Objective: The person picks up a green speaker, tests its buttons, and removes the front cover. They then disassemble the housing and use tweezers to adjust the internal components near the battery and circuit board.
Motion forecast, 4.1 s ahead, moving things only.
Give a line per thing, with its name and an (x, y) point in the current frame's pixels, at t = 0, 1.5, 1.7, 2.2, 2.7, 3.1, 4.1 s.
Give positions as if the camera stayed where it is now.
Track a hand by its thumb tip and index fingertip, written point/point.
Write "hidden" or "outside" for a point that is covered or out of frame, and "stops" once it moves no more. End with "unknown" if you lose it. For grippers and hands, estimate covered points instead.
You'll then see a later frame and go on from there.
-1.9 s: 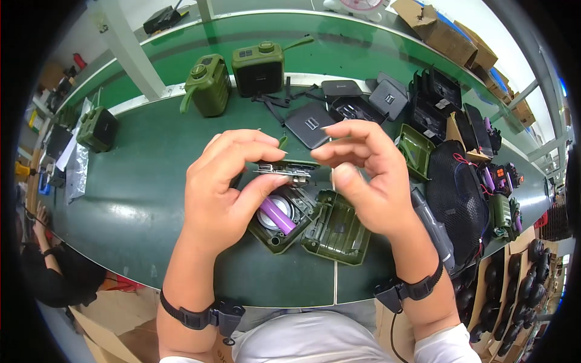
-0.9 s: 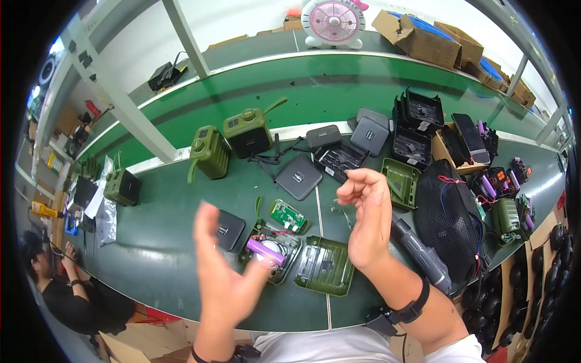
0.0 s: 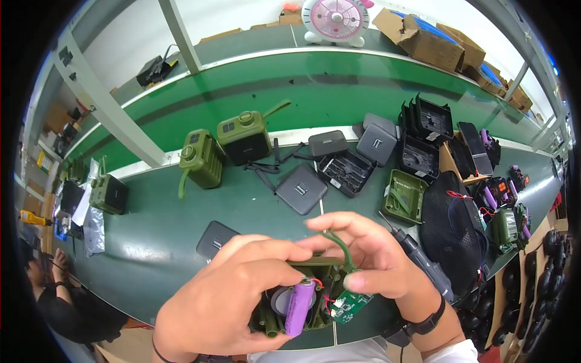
green speaker housing with purple battery: (295, 296) (266, 279) (266, 277) (281, 268) (313, 230) (298, 245) (300, 268)
green circuit board: (350, 304) (299, 314) (294, 316) (314, 314) (314, 290) (306, 282) (282, 278)
left hand: (295, 329)/(297, 274) (261, 327)/(237, 247) (256, 314)/(241, 243) (272, 278)/(274, 227) (314, 311)/(306, 298) (306, 301)/(285, 274) (275, 287)/(255, 264)
right hand: (341, 278)/(315, 218) (300, 297)/(314, 257) (295, 297)/(307, 252) (299, 275)/(295, 245) (324, 248)/(321, 209) (346, 233)/(315, 210) (299, 320)/(309, 212)

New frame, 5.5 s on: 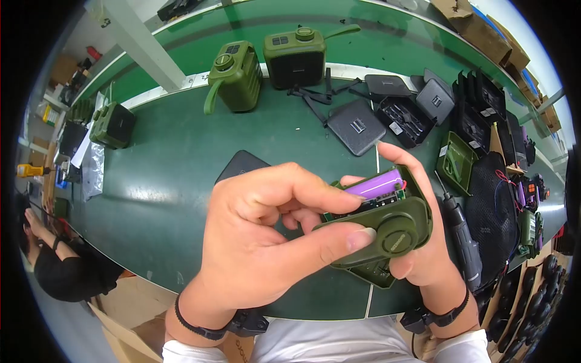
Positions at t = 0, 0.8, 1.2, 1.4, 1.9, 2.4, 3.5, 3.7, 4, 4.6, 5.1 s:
green speaker housing with purple battery: (377, 218) (391, 212) (380, 202) (396, 193) (397, 194) (386, 198) (393, 181) (388, 184) (386, 190) (389, 195) (385, 196)
green circuit board: (372, 203) (395, 192) (375, 238) (384, 228) (401, 225) (393, 214) (395, 211) (391, 213) (387, 219) (393, 230) (385, 235)
left hand: (351, 242)/(344, 208) (375, 261)/(385, 188) (359, 243)/(392, 240) (361, 246)/(401, 234) (376, 250)/(386, 204) (371, 230)/(373, 198) (367, 220)/(373, 193) (363, 219)/(359, 187) (360, 229)/(360, 195) (368, 253)/(371, 208) (364, 256)/(362, 218)
right hand: (420, 279)/(381, 146) (400, 263)/(395, 156) (418, 223)/(382, 149) (411, 239)/(394, 142) (431, 216)/(392, 144) (405, 252)/(391, 151) (402, 236)/(397, 143) (398, 235)/(392, 147) (398, 241)/(388, 152) (406, 248)/(388, 153) (396, 261)/(389, 153)

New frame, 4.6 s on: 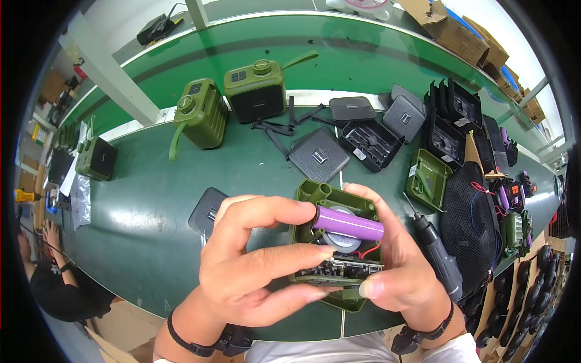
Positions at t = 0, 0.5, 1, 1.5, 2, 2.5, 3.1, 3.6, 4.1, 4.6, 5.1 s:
green speaker housing with purple battery: (339, 234) (334, 235) (332, 237) (330, 238) (331, 238) (323, 241) (336, 241) (346, 244) (342, 246) (343, 252) (346, 252)
green circuit board: (341, 268) (335, 272) (329, 273) (327, 275) (329, 272) (322, 275) (333, 288) (343, 294) (343, 292) (344, 297) (350, 297)
left hand: (319, 288)/(316, 250) (318, 290)/(309, 259) (322, 285)/(311, 255) (318, 285)/(304, 255) (316, 290)/(305, 258) (329, 291)/(302, 257) (329, 299)/(317, 271) (310, 294)/(323, 282) (314, 289)/(317, 284) (321, 290)/(317, 272) (309, 305)/(325, 287)
right hand: (353, 286)/(343, 187) (344, 297)/(343, 188) unknown

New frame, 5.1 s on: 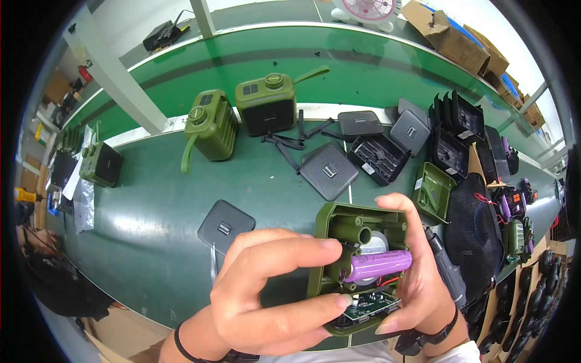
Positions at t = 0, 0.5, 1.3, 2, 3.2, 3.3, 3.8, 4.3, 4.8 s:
green speaker housing with purple battery: (361, 265) (356, 258) (352, 257) (347, 259) (348, 257) (349, 257) (350, 260) (348, 259) (347, 255)
green circuit board: (365, 307) (360, 295) (354, 294) (349, 296) (349, 293) (351, 294) (352, 294) (350, 294) (348, 291)
left hand: (325, 315)/(343, 299) (328, 306)/(337, 296) (316, 298)/(334, 290) (327, 306)/(329, 290) (319, 299)/(327, 290) (320, 297)/(327, 292) (313, 304)/(333, 292) (322, 310)/(334, 292) (329, 303)/(326, 287)
right hand: (372, 337)/(373, 198) (363, 323)/(369, 196) (362, 321)/(364, 195) (356, 321)/(361, 198) (353, 321)/(361, 197) (354, 321)/(361, 197) (363, 319)/(362, 194) (363, 315)/(362, 194) (356, 318)/(360, 194)

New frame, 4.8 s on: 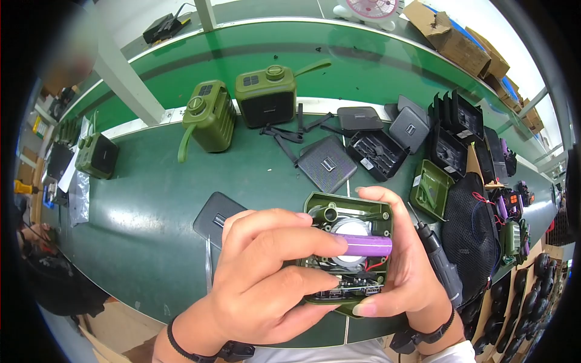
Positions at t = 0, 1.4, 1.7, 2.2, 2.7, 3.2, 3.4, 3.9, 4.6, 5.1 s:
green speaker housing with purple battery: (347, 249) (345, 252) (344, 250) (340, 252) (344, 255) (336, 257) (337, 263) (345, 262) (341, 259) (340, 257)
green circuit board: (347, 286) (347, 291) (345, 289) (342, 289) (344, 296) (334, 295) (332, 297) (339, 292) (335, 290) (334, 290)
left hand: (327, 299)/(325, 282) (329, 303)/(332, 277) (329, 298)/(329, 278) (331, 301)/(329, 274) (329, 303)/(329, 282) (327, 305)/(320, 285) (330, 307)/(319, 290) (333, 305)/(316, 279) (335, 303)/(318, 277) (334, 306)/(319, 260)
right hand: (355, 313)/(360, 187) (356, 313)/(358, 188) (353, 312)/(356, 188) (356, 310)/(350, 192) (362, 308)/(348, 193) (367, 307)/(348, 193) (355, 307)/(343, 199) (364, 298)/(346, 198) (369, 308)/(355, 193) (358, 312)/(353, 187)

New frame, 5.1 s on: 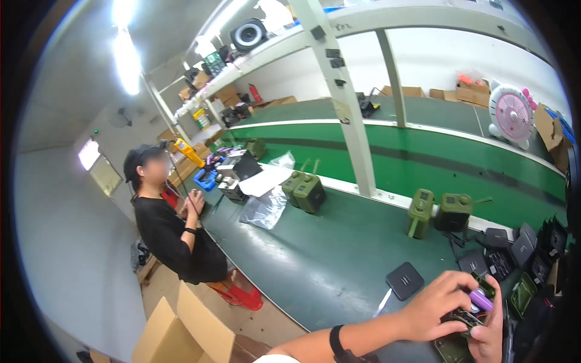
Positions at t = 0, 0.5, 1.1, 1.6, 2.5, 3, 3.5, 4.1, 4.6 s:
green speaker housing with purple battery: (472, 304) (474, 304) (476, 305) (477, 304) (466, 311) (478, 299) (492, 289) (524, 271) (509, 279)
green circuit board: (465, 319) (464, 320) (464, 321) (466, 321) (451, 323) (465, 299) (482, 285) (518, 265) (503, 276)
green speaker back shell: (451, 348) (451, 348) (451, 348) (451, 348) (451, 348) (451, 348) (451, 348) (464, 341) (379, 259)
left hand: (459, 330)/(466, 300) (463, 318)/(452, 300) (461, 329)/(444, 303) (461, 312)/(447, 303) (456, 287)/(449, 305) (453, 272)/(449, 294) (440, 270)/(436, 267) outside/(483, 330) (382, 285)/(379, 237)
right hand: (472, 328)/(484, 276) (458, 335)/(497, 276) (457, 338)/(498, 278) (456, 341)/(500, 276) (507, 310)/(470, 289) (501, 296)/(478, 288) (508, 294)/(488, 280) (539, 276)/(523, 262) (525, 280)/(509, 271)

